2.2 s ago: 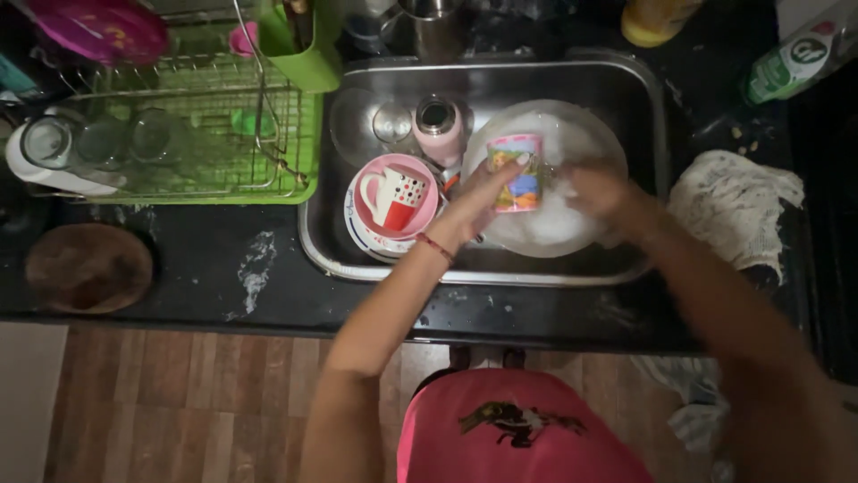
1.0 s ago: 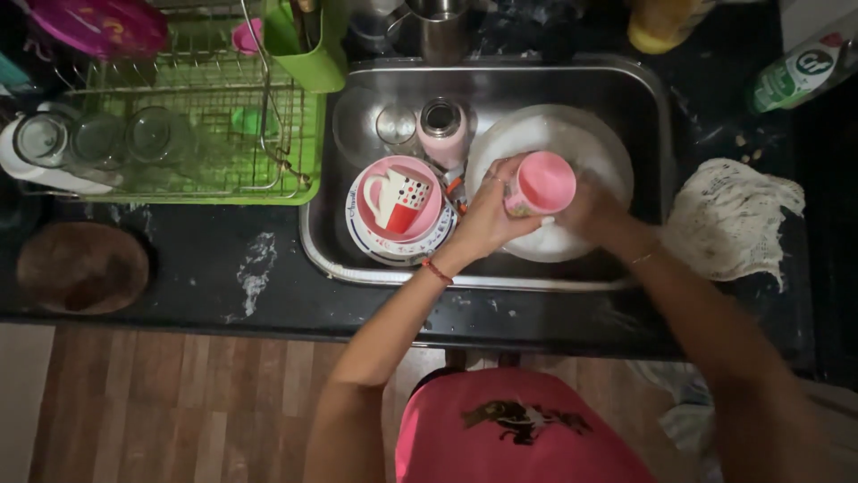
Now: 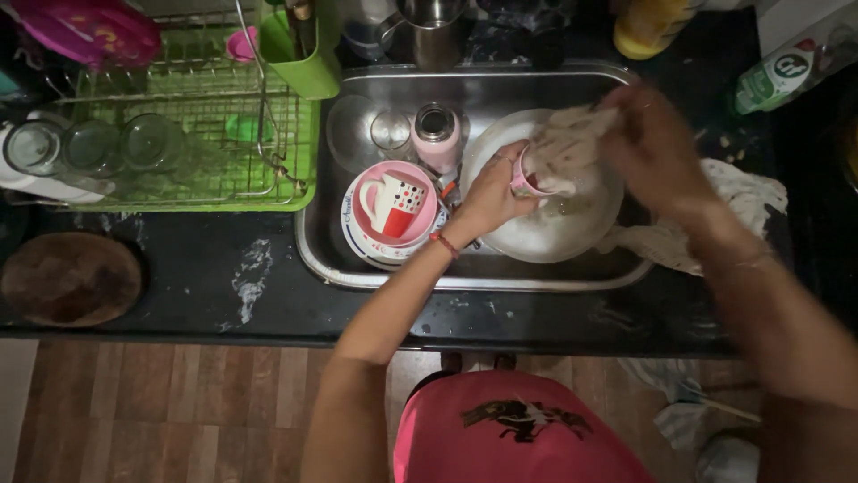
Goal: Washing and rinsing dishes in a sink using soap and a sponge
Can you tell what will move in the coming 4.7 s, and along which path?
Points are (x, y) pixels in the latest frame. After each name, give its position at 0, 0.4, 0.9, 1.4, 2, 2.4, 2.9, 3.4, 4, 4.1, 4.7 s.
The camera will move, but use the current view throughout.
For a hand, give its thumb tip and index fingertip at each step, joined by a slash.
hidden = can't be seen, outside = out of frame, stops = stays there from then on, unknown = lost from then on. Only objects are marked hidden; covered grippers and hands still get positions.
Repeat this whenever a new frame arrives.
pink cartoon-print cup: (531, 172) (528, 170) (515, 162) (520, 165) (524, 161) (494, 155) (517, 175) (522, 168) (529, 158) (527, 151) (526, 185)
small soapy dishcloth: (568, 145) (547, 173) hidden hidden hidden (569, 143) (556, 178) (529, 173) (555, 174) (558, 153) (581, 161)
left hand: (542, 203)/(534, 142) (532, 200)/(532, 135) (513, 175)/(517, 134) (513, 138)/(504, 129) (541, 206)/(534, 146) (520, 179)/(489, 122) (508, 142)/(500, 148) (514, 139)/(518, 153) (505, 126)/(505, 117) (528, 143)/(506, 118) (554, 193)/(536, 156)
right hand: (604, 132)/(605, 107) (529, 202)/(524, 175) (525, 189)/(527, 182) (515, 203)/(520, 187) (508, 152)/(519, 161) (556, 137)/(577, 117) (539, 192)/(550, 165) (517, 200)/(521, 156) (553, 146)/(538, 145) (554, 145)/(557, 136) (564, 147)/(571, 137)

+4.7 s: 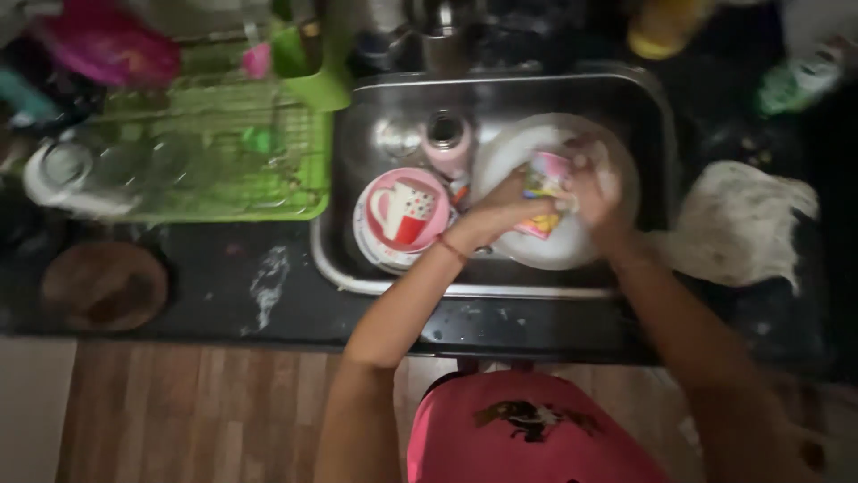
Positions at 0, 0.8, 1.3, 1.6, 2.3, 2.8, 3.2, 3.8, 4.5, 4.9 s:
pink cartoon-print cup: (543, 195) (412, 130) (367, 169) stops
small soapy dishcloth: (599, 172) (576, 185) hidden hidden hidden (574, 182) (551, 168) (564, 195) hidden hidden
black ladle: (499, 233) (499, 233) (499, 233) (499, 233) (529, 211) (497, 169) (474, 220) (449, 198) (435, 236) (400, 245)
left hand: (571, 205)/(553, 166) (419, 155)/(387, 108) (497, 189)/(499, 184) (534, 206)/(529, 206) (522, 199)/(520, 195) (533, 171)/(544, 169) (528, 173)/(535, 162) (497, 178)/(520, 165) (531, 197)/(535, 196) (521, 176)/(512, 154)
right hand: (581, 157)/(589, 147) (565, 202)/(570, 183) (558, 218)/(563, 219) (561, 216)/(566, 227) (558, 203)/(558, 210) (571, 191)/(575, 173) (536, 156)/(542, 147) (537, 156)/(534, 166) (549, 193)/(555, 170) (528, 177)/(529, 157)

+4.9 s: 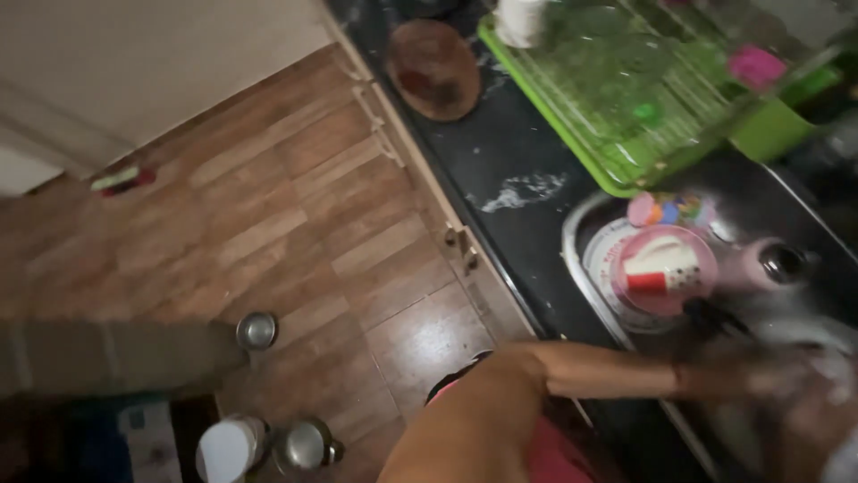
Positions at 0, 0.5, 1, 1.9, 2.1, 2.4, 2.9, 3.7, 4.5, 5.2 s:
small soapy dishcloth: hidden hidden hidden (805, 402) (812, 394) (839, 419) (838, 400) outside outside hidden
black ladle: (717, 319) (751, 358) (792, 403) (743, 415) (739, 423) (782, 412) (801, 438) (795, 406) (776, 398) (771, 401)

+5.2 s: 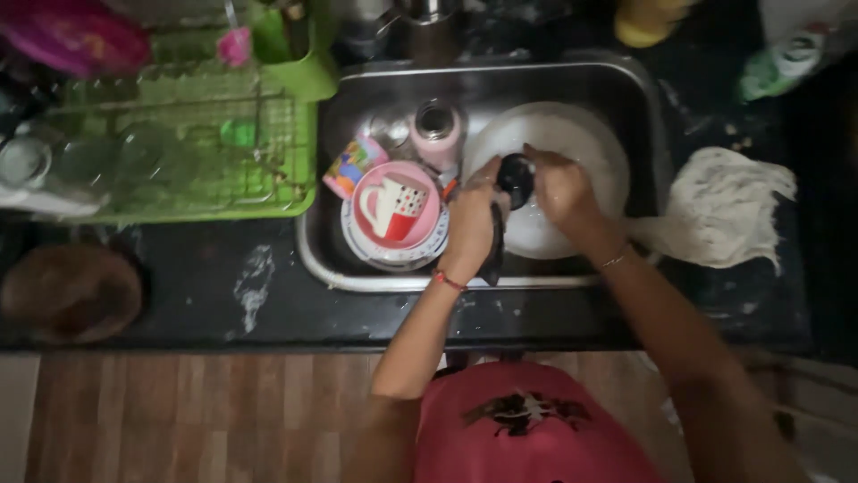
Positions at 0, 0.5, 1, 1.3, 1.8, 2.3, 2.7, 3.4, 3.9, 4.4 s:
small soapy dishcloth: hidden hidden hidden hidden hidden hidden hidden (543, 173) (551, 152) hidden
black ladle: (500, 219) (572, 180) (614, 159) (609, 154) (655, 184) (624, 190) stops
pink-handled fork: hidden hidden hidden hidden hidden (520, 183) (492, 178) (516, 176) (507, 193) (487, 188)
left hand: (503, 189)/(503, 156) (549, 136)/(553, 119) (525, 211)/(519, 207) (512, 212)/(507, 213) (520, 209)/(513, 212) (524, 186)/(502, 184) (517, 216)/(502, 177) (510, 198)/(512, 183) (496, 218)/(502, 200) (488, 209)/(478, 210)
right hand: (533, 168)/(519, 151) (586, 204)/(576, 176) (640, 209)/(632, 167) (605, 185)/(614, 179) (596, 171)/(592, 164) (549, 218)/(542, 173) (550, 223)/(552, 208) (541, 168)/(566, 148) (546, 148)/(577, 130) (508, 226)/(506, 214)

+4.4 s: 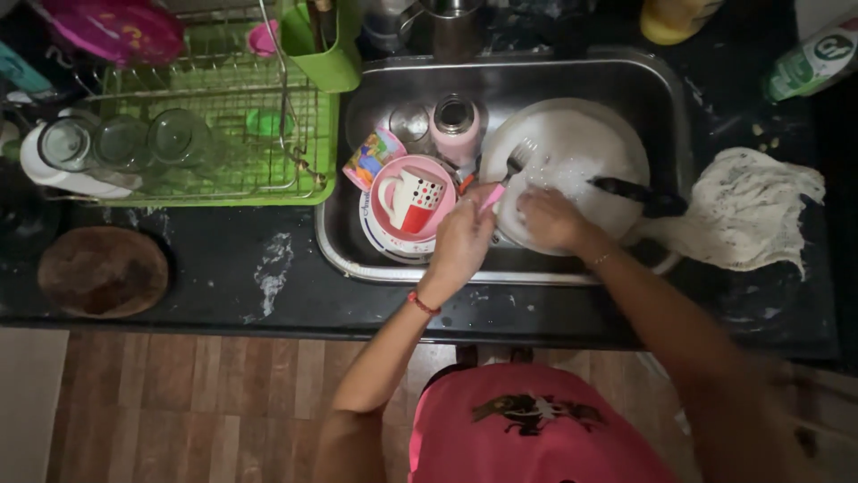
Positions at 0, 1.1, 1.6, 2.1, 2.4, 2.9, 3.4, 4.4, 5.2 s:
small soapy dishcloth: hidden (551, 169) (553, 170) (543, 157) (553, 167) hidden hidden (557, 194) hidden
pink-handled fork: (501, 185) (533, 188) (521, 190) (524, 191) (490, 193) (518, 195) (494, 190) (525, 204) (472, 171)
left hand: (502, 206)/(492, 206) (532, 203)/(527, 198) (516, 211)/(510, 211) (521, 205)/(518, 207) (484, 212)/(481, 210) (510, 217)/(509, 213) (489, 209)/(487, 202) (521, 214)/(522, 228) (529, 198)/(518, 201)
right hand: (521, 225)/(520, 214) (549, 158)/(559, 144) (560, 146)/(554, 152) (541, 144)/(536, 149) (550, 169)/(557, 155) (530, 156)/(543, 172) (524, 223)/(519, 185) (576, 131)/(589, 135) (547, 201)/(552, 205)

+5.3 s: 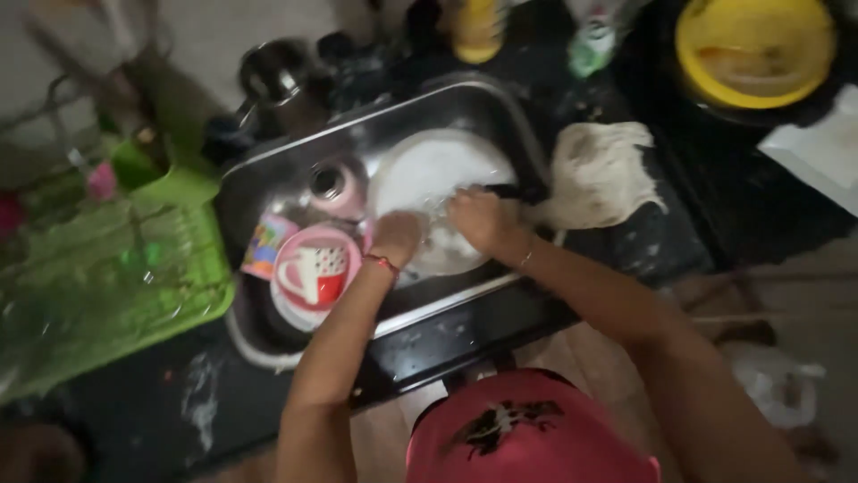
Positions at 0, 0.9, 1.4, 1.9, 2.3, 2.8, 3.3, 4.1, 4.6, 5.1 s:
black ladle: (507, 190) (507, 190) (507, 190) (507, 190) (507, 190) (507, 190) (507, 190) (457, 214) (441, 194) (361, 232)
left hand: (413, 223)/(410, 230) (426, 217)/(425, 226) (343, 230)/(350, 242) (380, 258)/(374, 266) (391, 250)/(389, 250) (384, 252)/(380, 256) (403, 242)/(396, 251) (454, 211)/(455, 201) (435, 206)/(433, 209) (394, 195)/(404, 168)
right hand: (449, 208)/(459, 216) (459, 222)/(453, 208) (447, 238)/(436, 223) (444, 244)/(441, 239) (430, 227)/(439, 232) (426, 224)/(431, 226) (451, 210)/(457, 215) (460, 202)/(448, 201) (481, 219)/(478, 210) (462, 174)/(458, 134)

